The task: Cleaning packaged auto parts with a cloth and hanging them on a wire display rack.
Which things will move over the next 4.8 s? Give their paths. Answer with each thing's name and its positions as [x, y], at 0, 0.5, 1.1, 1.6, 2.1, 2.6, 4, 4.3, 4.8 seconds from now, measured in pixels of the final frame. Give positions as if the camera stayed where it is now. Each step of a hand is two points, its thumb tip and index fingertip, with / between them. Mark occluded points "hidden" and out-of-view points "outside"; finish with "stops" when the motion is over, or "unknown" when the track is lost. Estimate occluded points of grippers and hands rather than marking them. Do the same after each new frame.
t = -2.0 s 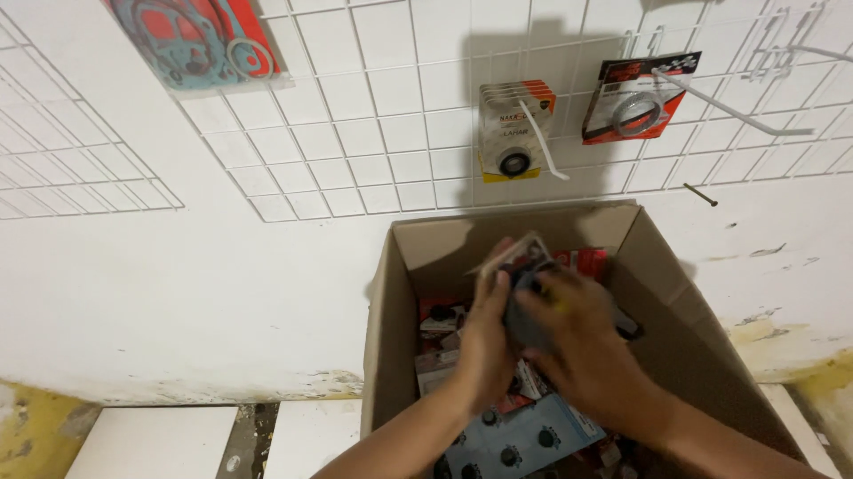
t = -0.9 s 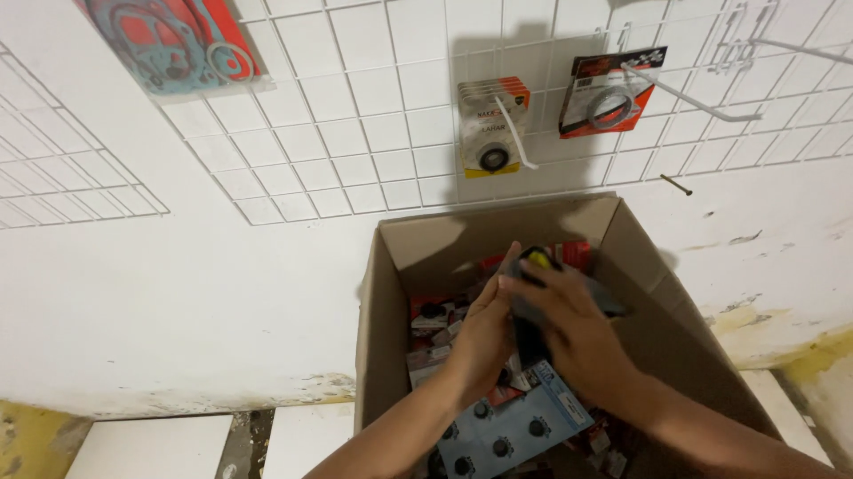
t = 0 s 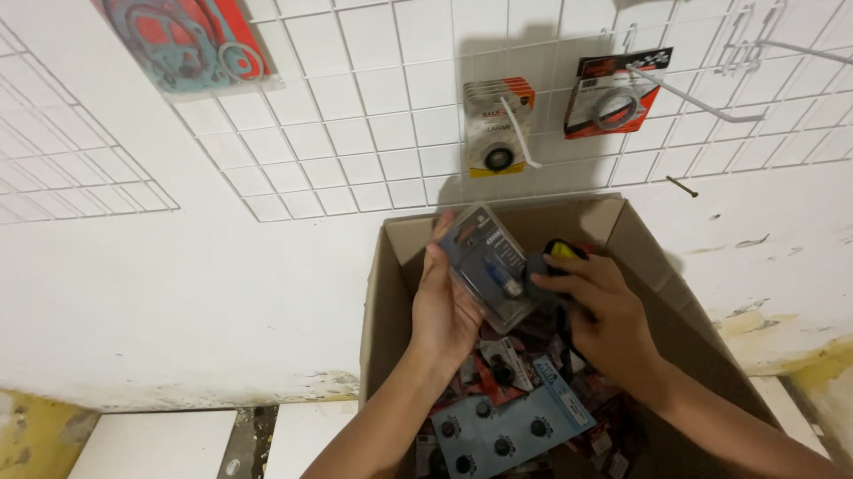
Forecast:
clear blister pack with blue bulb: [489, 267] [529, 311] [519, 288] [526, 303] [482, 277] [517, 304] [516, 325] [532, 342] [524, 328]
grey and yellow cleaning cloth: [556, 274] [560, 278] [541, 297] [540, 299] [550, 295] [573, 279] [545, 299] [545, 289] [570, 279]
left hand: [425, 238]/[444, 210] [498, 254]/[518, 233] [489, 273]/[517, 248] [497, 275]/[534, 266] [430, 257]/[457, 250] [468, 262]/[473, 254] [475, 275]/[495, 270] [500, 284]/[503, 273] [490, 279]/[503, 278]
right hand: [576, 298]/[532, 281] [583, 286]/[546, 257] [539, 325]/[517, 305] [549, 336]/[518, 314] [553, 328]/[525, 322] [584, 296]/[547, 279] [557, 324]/[528, 297] [554, 307]/[521, 293] [573, 316]/[545, 291]

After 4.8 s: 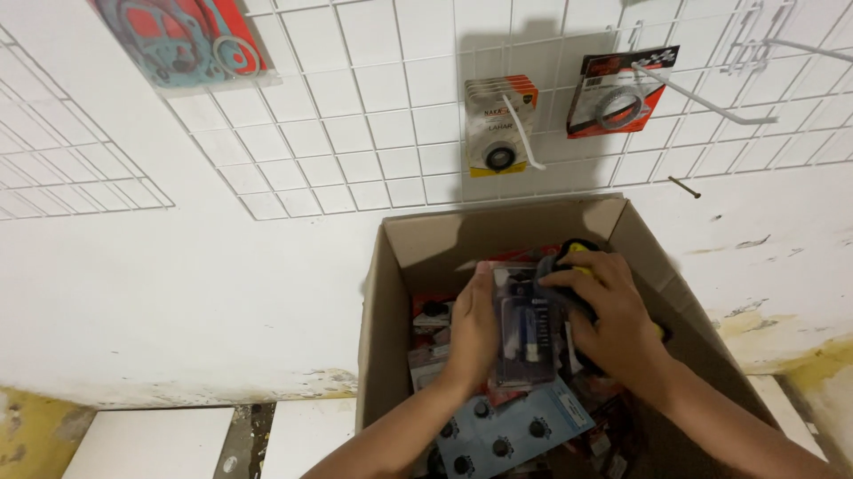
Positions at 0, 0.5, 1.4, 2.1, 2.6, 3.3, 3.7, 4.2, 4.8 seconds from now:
clear blister pack with blue bulb: [522, 326] [534, 345] [548, 351] [530, 337] [510, 287] [524, 287] [503, 272] [522, 280] [503, 294]
grey and yellow cleaning cloth: [569, 277] [542, 292] [575, 286] [569, 281] [611, 260] [546, 289] [578, 278] [577, 288] [510, 332]
left hand: [489, 277]/[501, 275] [510, 284]/[540, 304] [525, 291]/[528, 330] [503, 282]/[522, 289] [497, 282]/[501, 266] [503, 283]/[539, 279] [461, 260]/[507, 249] [479, 279]/[476, 270] [476, 260]/[513, 269]
right hand: [572, 314]/[544, 289] [548, 328]/[523, 304] [558, 288]/[561, 251] [548, 298]/[566, 245] [587, 276]/[623, 227] [540, 323]/[517, 304] [576, 303]/[573, 278] [558, 308]/[571, 259] [512, 368]/[493, 335]

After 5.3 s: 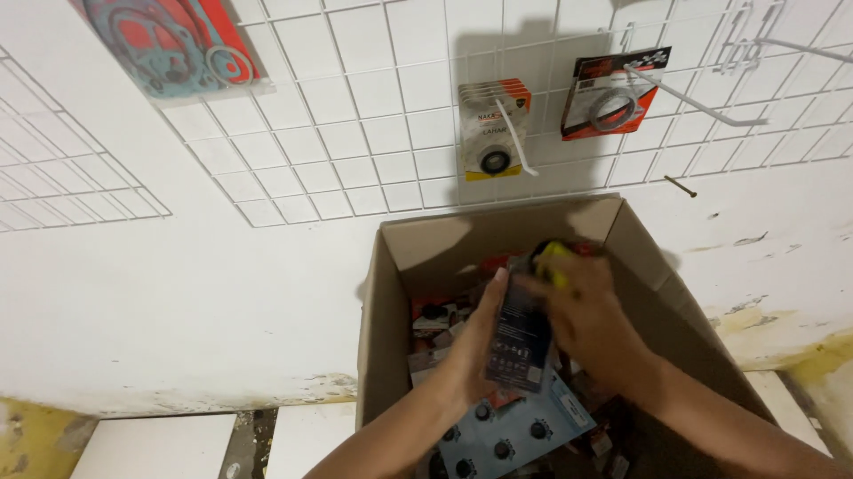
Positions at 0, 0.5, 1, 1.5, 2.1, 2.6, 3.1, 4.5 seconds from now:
clear blister pack with blue bulb: [521, 329] [517, 327] [513, 307] [500, 310] [513, 317] [501, 304] [502, 309] [532, 283]
grey and yellow cleaning cloth: [548, 269] [532, 301] [512, 354] [522, 305] [547, 280] [515, 330] [517, 322] [535, 240]
left hand: [497, 270]/[530, 285] [497, 273]/[537, 276] [480, 263]/[524, 274] [472, 252]/[510, 272] [487, 260]/[530, 265] [472, 257]/[497, 269] [475, 259]/[516, 275] [498, 235]/[540, 245]
right hand: [544, 317]/[513, 293] [534, 342]/[508, 320] [521, 383]/[490, 369] [548, 341]/[518, 329] [550, 321]/[529, 308] [534, 361]/[514, 349] [536, 350]/[511, 339] [523, 241]/[533, 216]

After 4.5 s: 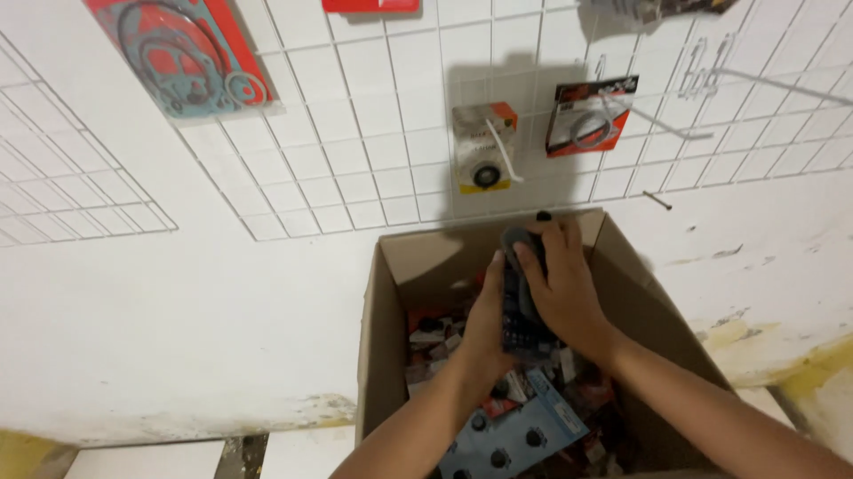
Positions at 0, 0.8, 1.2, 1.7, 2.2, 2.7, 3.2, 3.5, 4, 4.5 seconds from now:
clear blister pack with blue bulb: [525, 303] [523, 318] [516, 317] [533, 330] [534, 332] [524, 314] [519, 302] [531, 327] [510, 306] [497, 293]
grey and yellow cleaning cloth: [526, 262] [542, 268] [531, 274] [545, 270] [548, 278] [540, 301] [516, 345] [559, 284] [539, 316] [516, 343]
left hand: [492, 258]/[532, 268] [490, 264]/[532, 276] [486, 272]/[526, 282] [499, 276]/[531, 280] [498, 280]/[535, 278] [499, 276]/[532, 272] [486, 270]/[527, 280] [508, 274]/[541, 281] [482, 263]/[516, 273] [476, 252]/[471, 264]
right hand: [515, 263]/[523, 240] [518, 296]/[524, 275] [514, 310]/[517, 285] [524, 289]/[535, 265] [526, 294]/[536, 275] [515, 330]/[522, 305] [510, 365]/[512, 340] [537, 306]/[544, 283] [526, 329]/[527, 302] [491, 363]/[517, 301]

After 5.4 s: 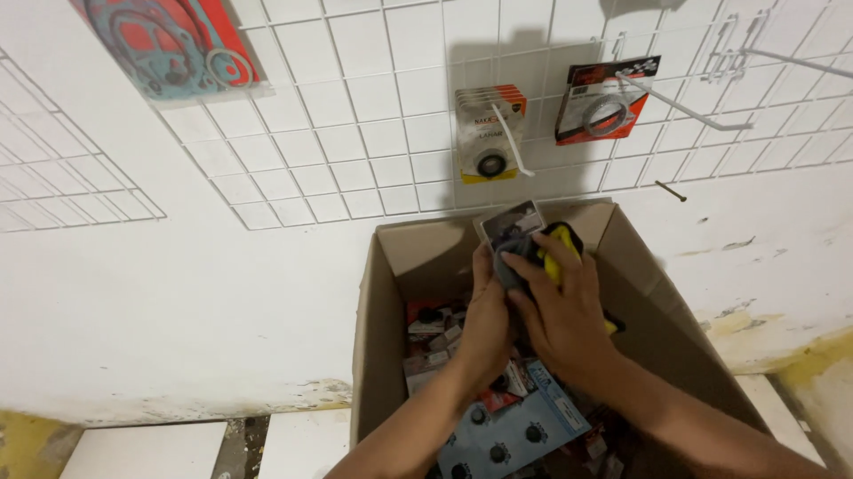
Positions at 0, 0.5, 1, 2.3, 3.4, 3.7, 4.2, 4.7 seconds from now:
clear blister pack with blue bulb: [517, 250] [511, 258] [537, 285] [534, 282] [535, 271] [522, 265] [520, 282] [510, 268]
grey and yellow cleaning cloth: [544, 258] [542, 258] [561, 255] [560, 256] [586, 235] [565, 242] [555, 256] [551, 271]
left hand: [501, 260]/[489, 231] [504, 277]/[497, 237] [526, 290]/[526, 255] [519, 289]/[517, 252] [506, 276]/[520, 254] [501, 267]/[513, 246] [492, 273]/[495, 245] [478, 256]/[470, 244]
right hand: [516, 284]/[512, 248] [518, 279]/[512, 261] [557, 245]/[555, 235] [553, 259]/[554, 256] [589, 233]/[580, 223] [546, 253]/[564, 229] [547, 267]/[554, 245] [538, 267]/[545, 253]

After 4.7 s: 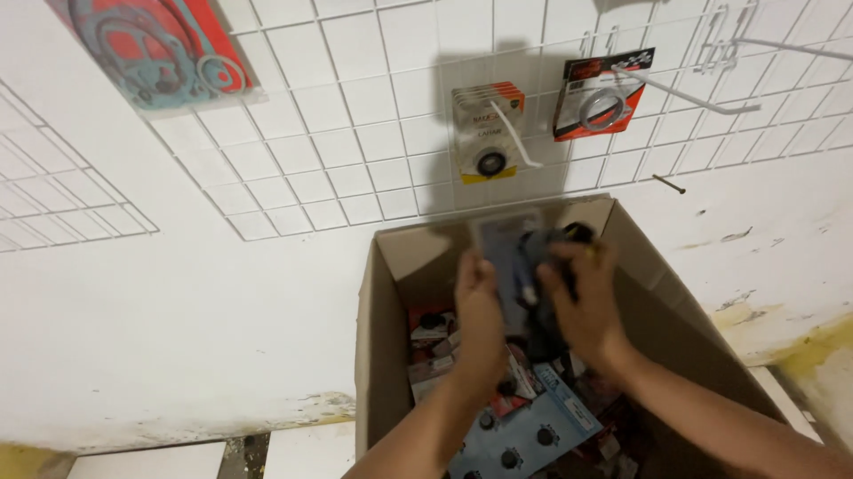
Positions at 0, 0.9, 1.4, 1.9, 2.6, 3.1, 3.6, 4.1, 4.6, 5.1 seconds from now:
clear blister pack with blue bulb: [513, 271] [532, 275] [515, 269] [498, 274] [525, 294] [509, 275] [497, 264] [508, 282] [538, 302] [538, 293]
grey and yellow cleaning cloth: [556, 273] [561, 240] [548, 277] [530, 308] [539, 270] [548, 317] [555, 277] [560, 272] [557, 262] [580, 247]
left hand: [481, 260]/[472, 247] [508, 264]/[525, 256] [482, 246]/[480, 246] [470, 238]/[478, 239] [505, 232]/[503, 246] [479, 239]/[461, 249] [462, 241]/[459, 229] [472, 242]/[470, 238] [503, 254]/[490, 252] [513, 268]/[528, 270]
right hand: [542, 270]/[549, 255] [540, 263]/[533, 238] [534, 298]/[519, 283] [513, 329]/[520, 325] [538, 296]/[522, 294] [547, 332]/[539, 343] [551, 299]/[546, 285] [551, 292]/[544, 281] [550, 286]/[536, 288] [561, 269]/[546, 262]

